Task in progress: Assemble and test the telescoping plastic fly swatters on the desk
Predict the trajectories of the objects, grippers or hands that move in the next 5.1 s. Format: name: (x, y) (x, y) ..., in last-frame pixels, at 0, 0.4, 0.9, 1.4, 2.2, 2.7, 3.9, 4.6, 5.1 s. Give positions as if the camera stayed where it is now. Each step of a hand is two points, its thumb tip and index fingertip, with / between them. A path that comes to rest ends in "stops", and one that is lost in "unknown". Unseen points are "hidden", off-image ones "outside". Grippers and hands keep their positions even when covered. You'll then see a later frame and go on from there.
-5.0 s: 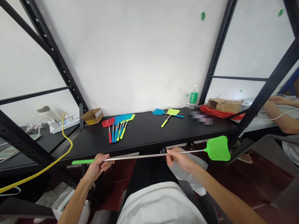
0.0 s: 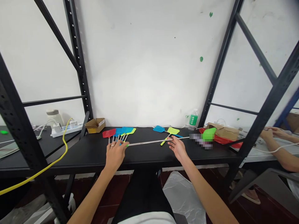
green telescoping fly swatter: (161, 141) (153, 142) (148, 142) (148, 141) (146, 141) stops
left hand: (124, 147)/(128, 145) (112, 142)/(114, 140) unknown
right hand: (173, 136)/(172, 137) (180, 138)/(179, 140) (177, 140)/(177, 141) (178, 140)/(178, 140) (183, 138)/(181, 139) (184, 138)/(182, 139) (183, 138)/(182, 140) (187, 138)/(184, 136) (188, 138)/(184, 136)

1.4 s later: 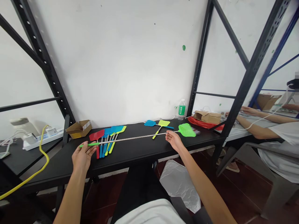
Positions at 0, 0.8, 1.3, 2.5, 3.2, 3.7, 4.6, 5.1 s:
left hand: (88, 144)/(87, 143) (87, 145)/(83, 143) (88, 141)/(85, 147) (89, 145)/(84, 143) (82, 143)/(83, 144) (84, 143)/(81, 146) (89, 141)/(86, 145) (82, 144)/(79, 147)
right hand: (168, 132)/(168, 132) (173, 129)/(171, 131) (173, 129)/(172, 130) (173, 129)/(171, 131) (177, 129)/(173, 127) (177, 129)/(173, 127) (182, 128)/(180, 127) (189, 127)/(190, 125)

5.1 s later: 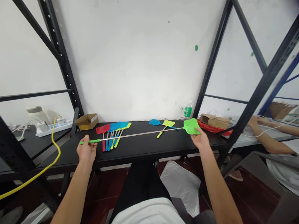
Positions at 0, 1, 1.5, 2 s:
green telescoping fly swatter: (142, 134) (168, 143) (163, 144) (162, 143)
left hand: (91, 136)/(87, 138) (103, 140)/(103, 144) stops
right hand: (195, 129)/(197, 127) (228, 138)/(222, 131) (223, 138)/(218, 134) (221, 136)/(217, 133)

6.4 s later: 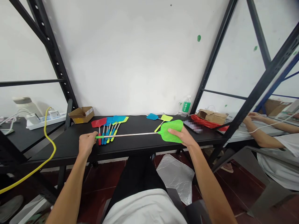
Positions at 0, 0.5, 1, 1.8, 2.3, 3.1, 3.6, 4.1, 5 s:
green telescoping fly swatter: (135, 134) (129, 136) (133, 131) (148, 136) (149, 137) (145, 140) (144, 140) (141, 139) (141, 141)
right hand: (168, 130)/(165, 126) (156, 132)/(153, 129) (163, 130)/(161, 124) (178, 127)/(175, 125) (177, 128)/(174, 125) (181, 136)/(166, 129) (179, 134)/(164, 129) (173, 135)/(162, 128) (174, 137)/(162, 130)

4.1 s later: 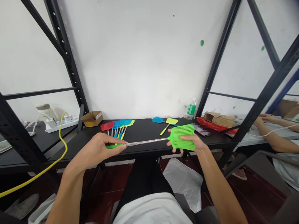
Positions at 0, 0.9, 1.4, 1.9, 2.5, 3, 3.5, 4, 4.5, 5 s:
green telescoping fly swatter: (149, 142) (149, 143) (149, 144) (148, 144) (170, 131) (193, 142) (183, 139) (176, 141) (158, 129) (158, 146)
left hand: (123, 148)/(126, 146) (122, 149)/(122, 150) (122, 150)/(121, 151) unknown
right hand: (180, 138)/(168, 131) (181, 140)/(169, 133) (181, 140)/(168, 134) (181, 140)/(168, 134) (208, 118)/(188, 116) (216, 116)/(210, 126) (201, 117)/(194, 130) (189, 122)/(183, 135) (199, 118)/(191, 115) (185, 141)/(176, 137)

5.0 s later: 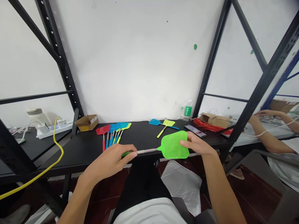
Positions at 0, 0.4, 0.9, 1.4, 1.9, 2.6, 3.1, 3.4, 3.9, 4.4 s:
green telescoping fly swatter: (153, 150) (156, 149) (150, 152) (158, 150) (162, 142) (144, 133) (148, 140) (165, 156) (154, 141) (148, 140)
left hand: (137, 152)/(136, 160) (141, 153)/(136, 159) (143, 153)/(138, 159) (146, 155)/(148, 156) (135, 148)/(134, 151) (114, 131)/(114, 135) (118, 133)/(117, 137) (140, 143)/(138, 146) (134, 138)/(131, 142) (139, 142)/(134, 144)
right hand: (181, 144)/(171, 140) (173, 142)/(169, 142) (167, 144)/(162, 144) (176, 141)/(171, 140) (187, 127)/(184, 125) (177, 137)/(164, 136) (179, 150)/(168, 152) (166, 170)/(159, 160) (171, 145)/(163, 136) (175, 140)/(170, 133)

